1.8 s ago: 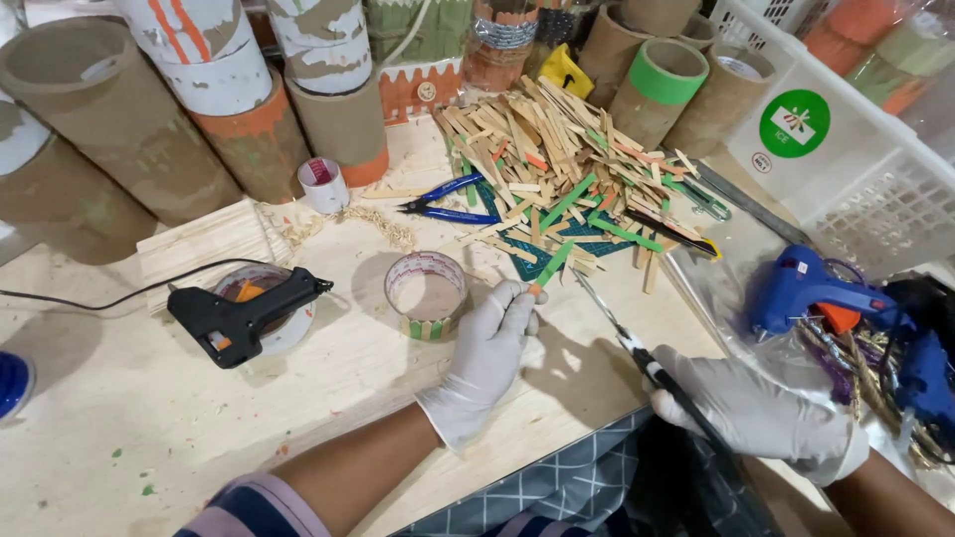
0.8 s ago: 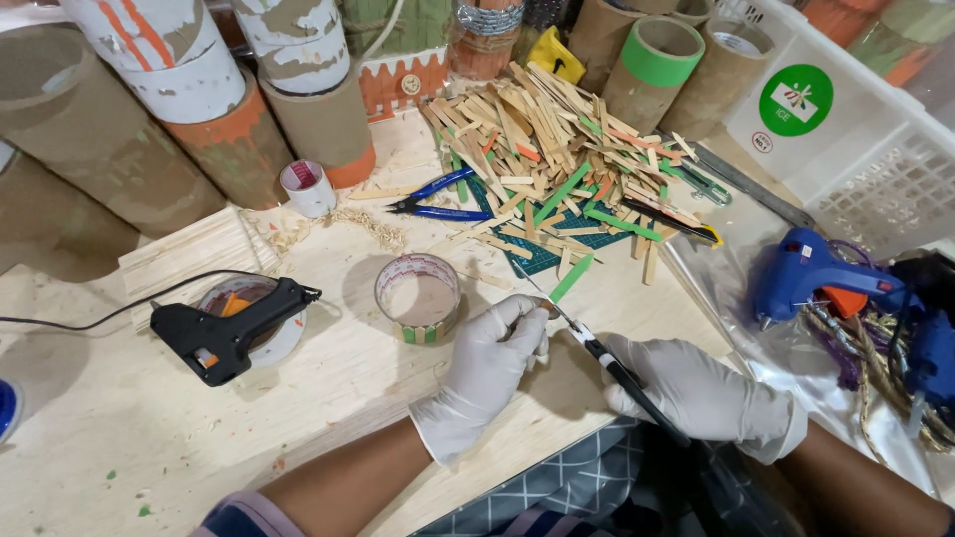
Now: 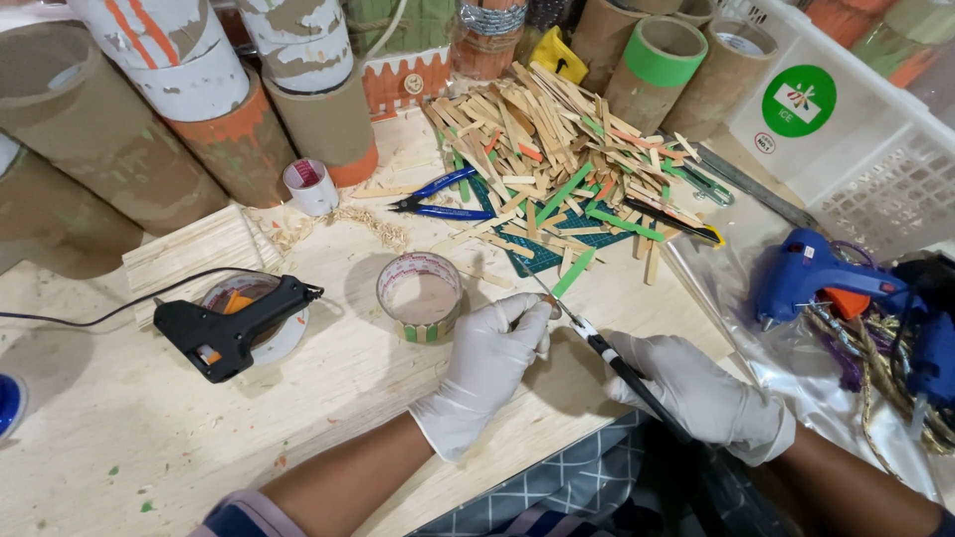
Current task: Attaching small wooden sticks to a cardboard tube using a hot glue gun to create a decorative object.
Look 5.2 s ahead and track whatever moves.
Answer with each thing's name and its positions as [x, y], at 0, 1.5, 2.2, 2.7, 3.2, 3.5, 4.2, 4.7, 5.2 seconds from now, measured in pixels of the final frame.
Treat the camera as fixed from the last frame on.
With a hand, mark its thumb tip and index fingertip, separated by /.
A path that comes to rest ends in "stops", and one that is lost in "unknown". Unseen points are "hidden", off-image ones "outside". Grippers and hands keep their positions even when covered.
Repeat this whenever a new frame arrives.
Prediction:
black and white scissors: [595, 342] [611, 201] [603, 213] stops
green wooden stick: [573, 273] [518, 220] [518, 220] [518, 220] [518, 220] [508, 217] [442, 256] [295, 283] [45, 181]
black hot glue gun: [228, 328] [228, 328] [228, 328] [228, 328] [228, 328] [228, 328] [228, 328] [228, 328] [250, 323]
left hand: [547, 304]/[545, 348] [526, 319]/[541, 293] [540, 334]/[538, 289] [546, 336]/[550, 298] [545, 336]/[552, 300] [545, 337]/[553, 301] [395, 244]/[403, 239] [273, 279]/[298, 296] outside
right hand: [602, 382]/[590, 360] [630, 236]/[651, 214] [562, 192]/[571, 168] [539, 234]/[557, 221] [560, 214]/[564, 204] [520, 222]/[517, 225] [450, 268]/[450, 250] [292, 292]/[283, 287] [248, 349]/[213, 280]

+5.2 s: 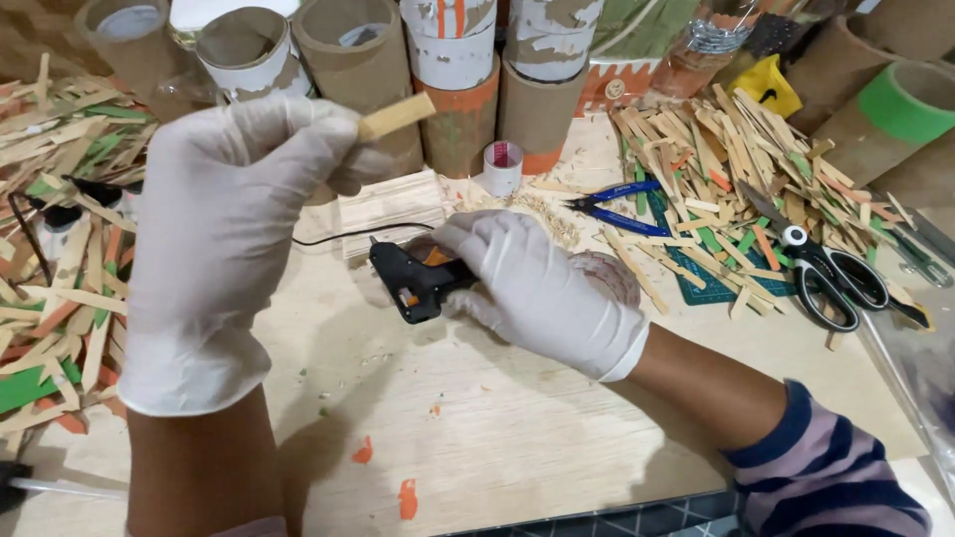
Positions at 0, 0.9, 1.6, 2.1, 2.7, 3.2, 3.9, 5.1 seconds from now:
green wooden stick: [394, 116] [376, 171] [376, 162] [408, 173] [420, 179] [423, 182] [415, 180] [355, 116]
black hot glue gun: [421, 279] [425, 255] [510, 143] [519, 197] [509, 201] [512, 205] [499, 223] [424, 267]
left hand: [355, 118]/[367, 137] [329, 179]/[352, 216] [354, 184]/[358, 183] [387, 186]/[395, 193] [394, 197]/[404, 208] [393, 200]/[401, 196] [391, 200]/[401, 199] [313, 140]/[340, 142]
right hand: [445, 302]/[437, 233] [496, 260]/[442, 207] [505, 194]/[500, 174] [507, 224]/[512, 206] [500, 226]/[505, 210] [504, 230]/[509, 210] [483, 252]/[509, 234] [464, 276]/[459, 236]

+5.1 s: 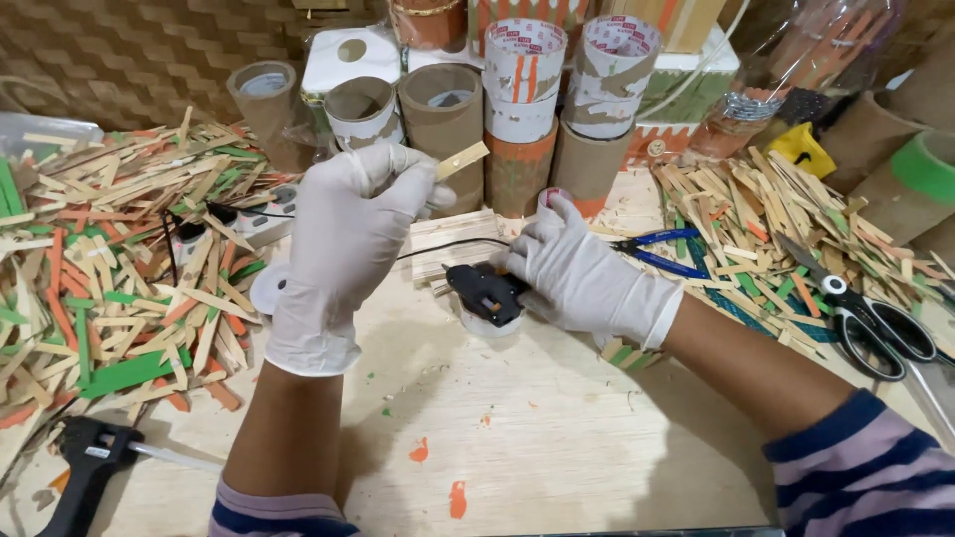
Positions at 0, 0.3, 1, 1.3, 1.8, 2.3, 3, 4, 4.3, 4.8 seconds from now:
green wooden stick: [461, 160] [544, 212] [714, 249] [751, 260] [667, 322] [659, 331] [661, 333] [658, 333] [660, 334] [666, 336]
short cardboard tube decorated with sticks: [628, 351] [628, 351] [628, 351] [639, 326] [659, 318] [658, 315] [660, 317] [643, 324] [644, 325] [651, 323]
left hand: [433, 176]/[452, 178] [510, 222]/[518, 225] [653, 291]/[633, 291] [625, 359]/[631, 332] [666, 352]/[658, 322] [666, 348]/[672, 323] [687, 352]/[680, 325] [683, 344]/[664, 332] [684, 348]/[667, 337] [675, 344]/[665, 339]
right hand: [522, 301]/[519, 265] [595, 261]/[596, 232] [717, 256]/[732, 253] [765, 293]/[760, 295] [685, 340]/[680, 341] [677, 347]/[676, 350] [679, 351]/[676, 355] [668, 354]/[670, 359] [655, 351]/[670, 360] [672, 343]/[679, 355]

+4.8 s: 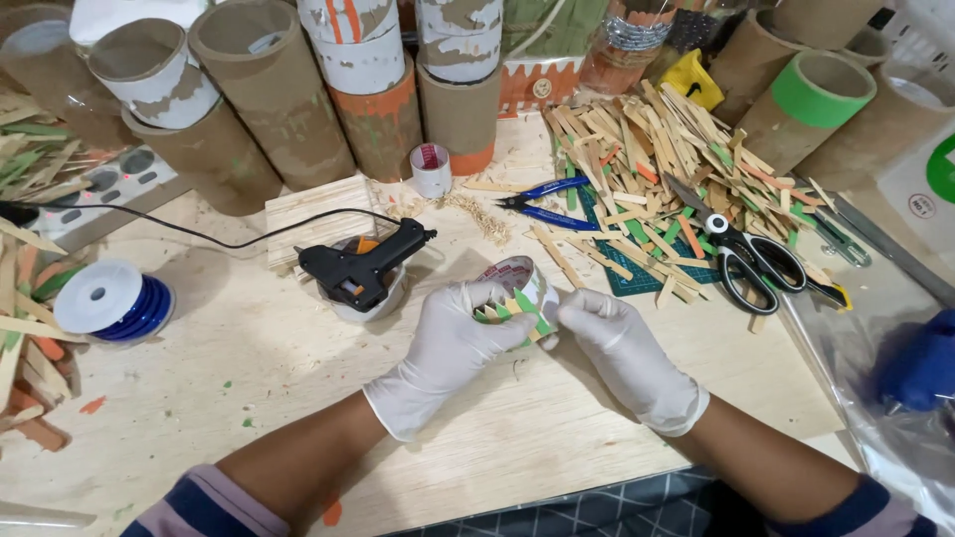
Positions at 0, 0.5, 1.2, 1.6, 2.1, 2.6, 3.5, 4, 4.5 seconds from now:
left hand: [542, 319]/[531, 315] [532, 309]/[523, 305] [542, 313]/[526, 304] [540, 307]/[529, 295] [525, 333]/[512, 312] [516, 407]/[520, 370] [502, 360]/[501, 321] stops
right hand: [542, 317]/[550, 329] [544, 329]/[577, 321] [542, 330]/[585, 325] [539, 325]/[574, 321] [555, 348]/[576, 353] [631, 263]/[648, 264] [690, 277]/[687, 281] [673, 234]/[681, 232] [776, 295]/[812, 299]

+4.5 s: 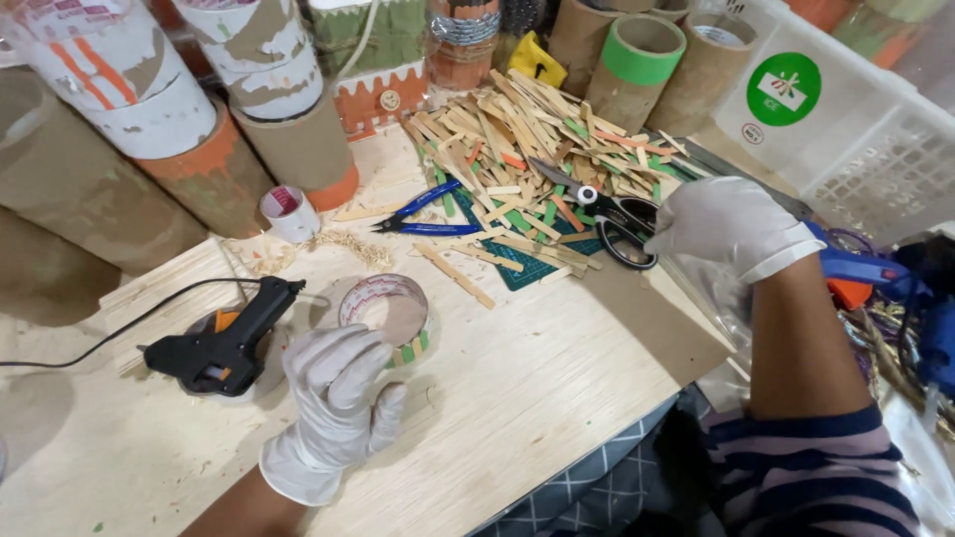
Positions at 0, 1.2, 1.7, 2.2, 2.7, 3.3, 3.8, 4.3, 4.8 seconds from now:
black hot glue gun: [221, 346] [221, 346] [221, 346] [221, 346] [221, 346] [221, 346] [221, 346] [221, 346] [243, 350]
plain wooden stick: hidden hidden hidden hidden [517, 288] [477, 362] [483, 392] [172, 235] [226, 220]
left hand: [394, 388]/[384, 350] [457, 450]/[469, 454] [471, 439]/[483, 439] [474, 432]/[484, 430] [446, 410]/[467, 404] [404, 355]/[439, 414] [446, 411]/[469, 435] [131, 302]/[148, 287] [204, 270]/[195, 246]
right hand: [648, 247]/[680, 242] [595, 268]/[634, 251] [628, 201]/[624, 202] [556, 239]/[572, 237] [570, 283]/[547, 286] [535, 350]/[514, 355] [538, 375]/[511, 387] [334, 316]/[330, 281] [272, 322]/[236, 289]

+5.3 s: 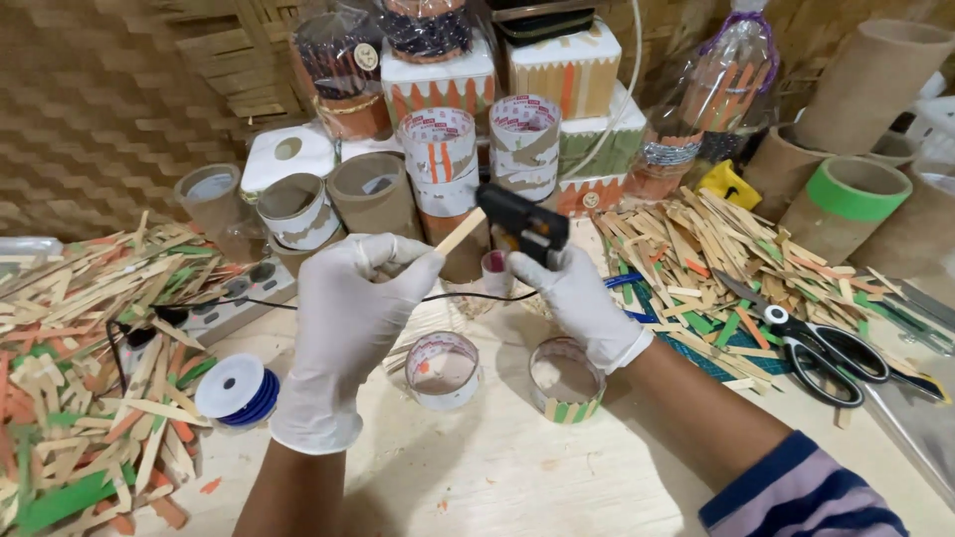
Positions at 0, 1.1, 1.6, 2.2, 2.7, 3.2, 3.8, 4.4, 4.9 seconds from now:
black hot glue gun: [524, 225] [523, 264] [522, 262] [523, 264] [523, 265] [522, 265] [522, 266] [427, 343] [446, 358]
plain wooden stick: [460, 233] [444, 232] [447, 231] [444, 233] [445, 235] [445, 235] [440, 237] [379, 224] [426, 256]
left hand: [437, 267]/[441, 254] [426, 258]/[426, 263] [433, 257]/[431, 261] [429, 256]/[430, 258] [433, 259]/[431, 260] [436, 262]/[434, 262] [433, 262]/[431, 262] [359, 255]/[364, 256] [399, 281]/[402, 286]
right hand: [496, 250]/[499, 251] [503, 287]/[511, 289] [504, 280]/[509, 291] [504, 284]/[505, 294] [508, 281]/[508, 303] [505, 281]/[507, 305] [515, 286]/[538, 274] [451, 368]/[440, 325] [498, 307]/[504, 298]

